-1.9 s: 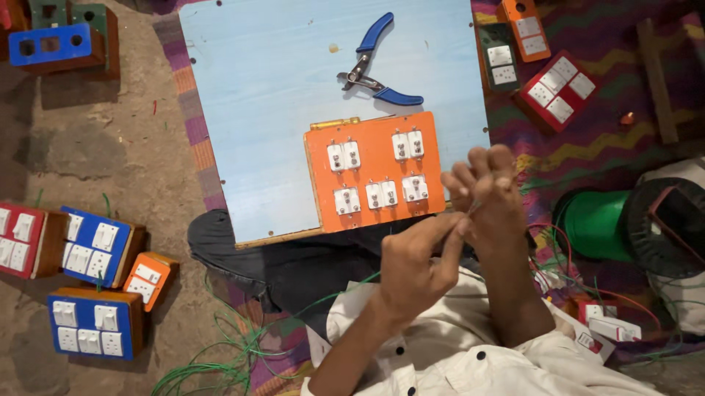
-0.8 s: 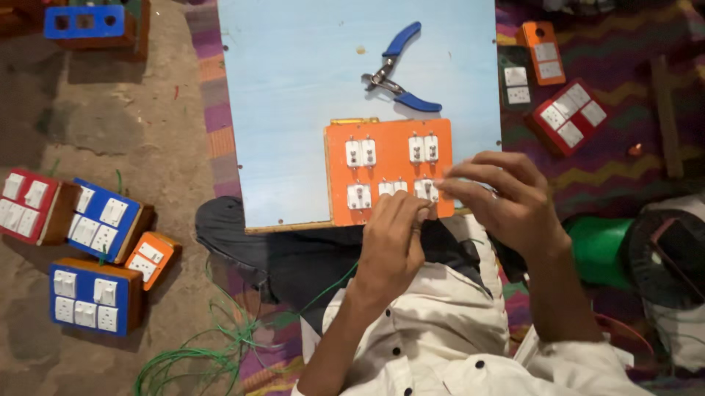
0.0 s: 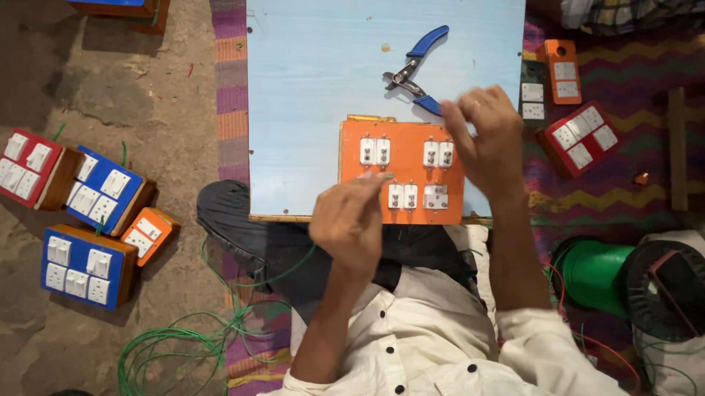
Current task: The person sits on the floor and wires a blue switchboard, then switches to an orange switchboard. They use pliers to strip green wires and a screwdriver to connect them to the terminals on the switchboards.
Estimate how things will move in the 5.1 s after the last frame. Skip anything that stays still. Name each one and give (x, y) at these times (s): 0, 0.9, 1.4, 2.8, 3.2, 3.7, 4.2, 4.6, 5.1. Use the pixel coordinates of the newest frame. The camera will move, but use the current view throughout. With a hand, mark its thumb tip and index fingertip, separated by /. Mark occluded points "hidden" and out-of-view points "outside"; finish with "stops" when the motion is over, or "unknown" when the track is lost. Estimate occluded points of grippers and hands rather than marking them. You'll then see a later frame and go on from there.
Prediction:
blue-handled wire stripper pliers: (405, 77) (405, 77) (405, 77) (405, 77) (405, 77) (405, 77) (416, 74) (499, 104) (475, 173)
yellow-handled screwdriver: (371, 118) (546, 140) (483, 129) (487, 149) (485, 148) (478, 146) (372, 115) stops
long green wire: (300, 262) (312, 232) (322, 222) (331, 216) (332, 216) (333, 213) (331, 216) (269, 206) (274, 193)
left hand: (372, 189)/(383, 175) (398, 175)/(405, 151) (417, 165)/(420, 148) (460, 155)/(456, 145) (459, 156)/(456, 148) (459, 154)/(454, 143) (452, 147)/(439, 151) (352, 157)/(350, 143) (353, 148)/(352, 136)
right hand: (443, 103)/(461, 122) (521, 139)/(527, 129) (475, 138)/(475, 136) (486, 155)/(516, 131) (493, 144)/(512, 124) (486, 159)/(510, 129) (413, 78)/(418, 45) (518, 106)/(517, 92) (492, 147)/(488, 124)

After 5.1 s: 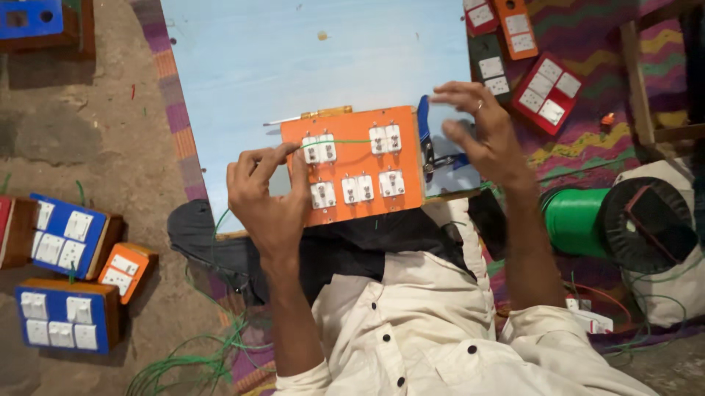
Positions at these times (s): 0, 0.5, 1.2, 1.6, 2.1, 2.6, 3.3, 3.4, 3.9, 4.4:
blue-handled wire stripper pliers: (432, 157) (472, 99) (386, 234) (397, 243) (421, 179) (417, 165) (416, 165) (420, 162) (425, 157) (342, 71)
long green wire: (220, 220) (224, 220) (252, 242) (264, 243) (256, 218) (269, 213) (269, 208) stops
short green wire piece: hidden hidden (344, 163) (344, 163) (353, 160) (362, 146) (372, 139) (376, 137) (370, 128) (350, 131)
left hand: (298, 155)/(294, 144) (307, 163)/(301, 152) (348, 220)/(343, 208) (376, 259)/(358, 260) (361, 173)/(344, 163) (387, 147)/(374, 139) (407, 138)/(370, 148) (411, 139)/(371, 151) (420, 135)/(374, 142) (383, 122)/(370, 142)
right hand: (444, 128)/(436, 104) (456, 120)/(471, 78) (370, 248)/(368, 225) (380, 253)/(391, 232) (407, 189)/(421, 163) (406, 172)/(419, 129) (421, 174)/(414, 156) (424, 175)/(414, 158) (429, 173)/(421, 142) (409, 108)/(386, 86)

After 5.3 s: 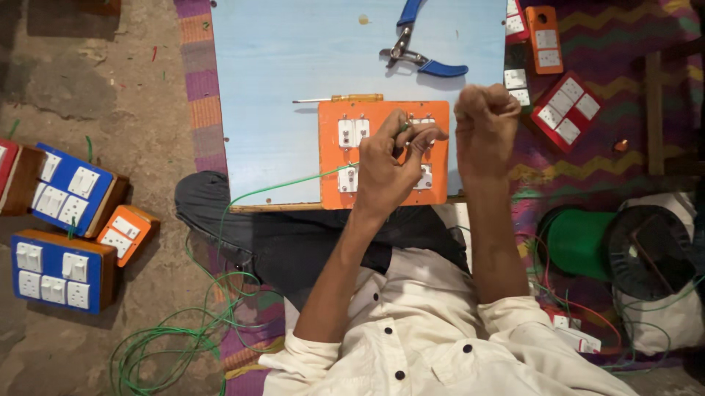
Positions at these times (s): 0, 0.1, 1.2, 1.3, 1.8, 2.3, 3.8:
yellow-handled screwdriver: (345, 98) (345, 98) (377, 78) (418, 63) (457, 146) (433, 145) (417, 98)
long green wire: (295, 180) (297, 180) (258, 192) (265, 189) (273, 189) (274, 187) (270, 182)
short green wire piece: (405, 125) (410, 129) hidden hidden hidden hidden (385, 138)
left hand: (430, 132)/(414, 143) (429, 133)/(414, 141) (357, 136)/(345, 133) (374, 137)/(359, 133) (370, 136)/(357, 131) (363, 143)/(349, 145) (357, 139)/(344, 123)
right hand: (473, 84)/(487, 105) (474, 77)/(492, 105) (369, 76)/(370, 70) (403, 66)/(411, 53) (421, 131)/(431, 126) (401, 137)/(407, 125) (416, 113)/(427, 66)

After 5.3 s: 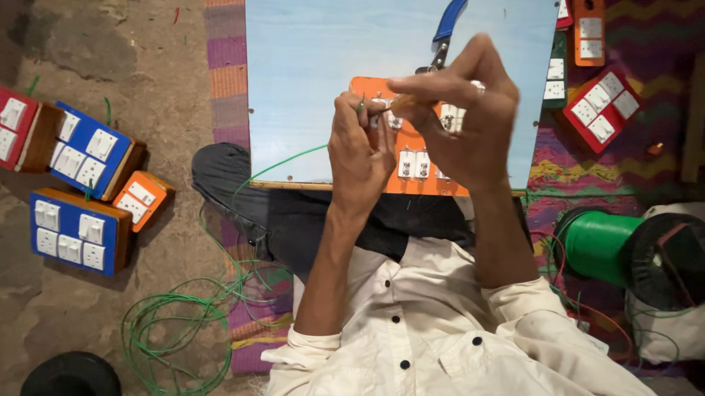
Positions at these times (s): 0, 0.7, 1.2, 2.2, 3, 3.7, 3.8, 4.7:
yellow-handled screwdriver: (408, 103) (417, 112) (458, 112) (496, 119) (498, 115) (499, 114) (495, 114) (494, 112)
long green wire: (289, 160) (295, 157) (293, 158) (321, 163) stops
left hand: (385, 115)/(368, 104) (424, 134)/(392, 99) (419, 124)/(395, 105) (431, 140)/(437, 133) (457, 128)/(461, 114) (459, 127)/(455, 114) stops
right hand: (392, 104)/(388, 84) (412, 114)/(436, 79) (509, 121)/(529, 90) (518, 125)/(515, 106) (519, 122)/(504, 104) (502, 117)/(507, 89) (514, 114)/(503, 81) (489, 110)/(503, 86)

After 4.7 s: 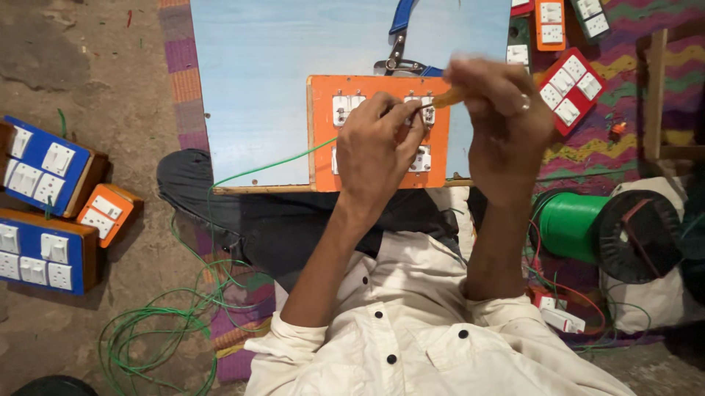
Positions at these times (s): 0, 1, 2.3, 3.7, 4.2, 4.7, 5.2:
blue-handled wire stripper pliers: (399, 59) (399, 59) (486, 53) (449, 206) (459, 148) (450, 160) (448, 143)
yellow-handled screwdriver: (446, 99) (483, 87) (330, 71) stops
long green wire: (280, 162) (278, 174) (248, 182) (258, 188) (281, 168) (279, 171) (275, 171)
left hand: (420, 118)/(415, 106) (424, 133)/(405, 98) (360, 172)/(352, 161) (370, 168)/(359, 167) (419, 138)/(414, 122) (444, 145)/(403, 135) (440, 137)/(409, 126)
right hand: (445, 97)/(456, 71) (483, 90)/(496, 71) (479, 72)/(500, 44) (425, 206)/(432, 190) (448, 162)/(453, 113) (439, 167)/(441, 155) (446, 168)/(440, 156)

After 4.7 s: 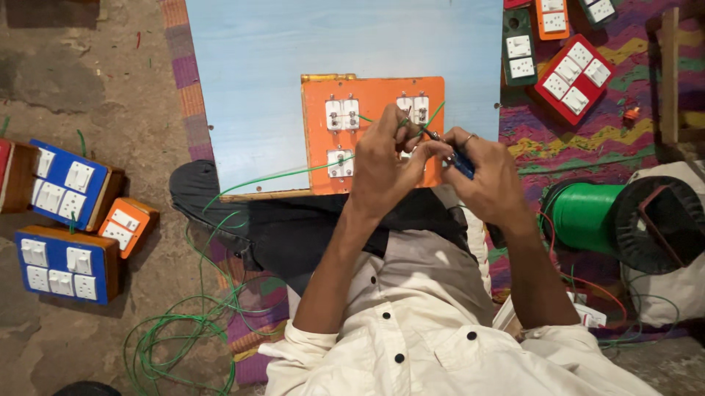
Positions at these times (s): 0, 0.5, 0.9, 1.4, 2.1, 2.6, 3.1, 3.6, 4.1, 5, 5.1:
blue-handled wire stripper pliers: (454, 156) (452, 139) (461, 139) (378, 24) stops
left hand: (446, 141)/(405, 133) (442, 134)/(410, 125) (451, 140)/(405, 127) (410, 111)/(394, 121) (421, 122)/(407, 124) (422, 121)/(408, 124) (455, 146)/(407, 139) (419, 131)/(411, 127) (431, 150)/(436, 145) (428, 145)/(435, 136) (413, 141)/(417, 135)
right hand: (443, 164)/(446, 151) (450, 165)/(445, 153) (458, 158)/(449, 132) (465, 90)/(433, 70) (463, 81)/(446, 78) (439, 92)/(479, 64) (440, 122)/(462, 107) (464, 116)/(470, 90) (462, 163)/(463, 165) (495, 87)/(488, 118) (455, 64)/(445, 81)

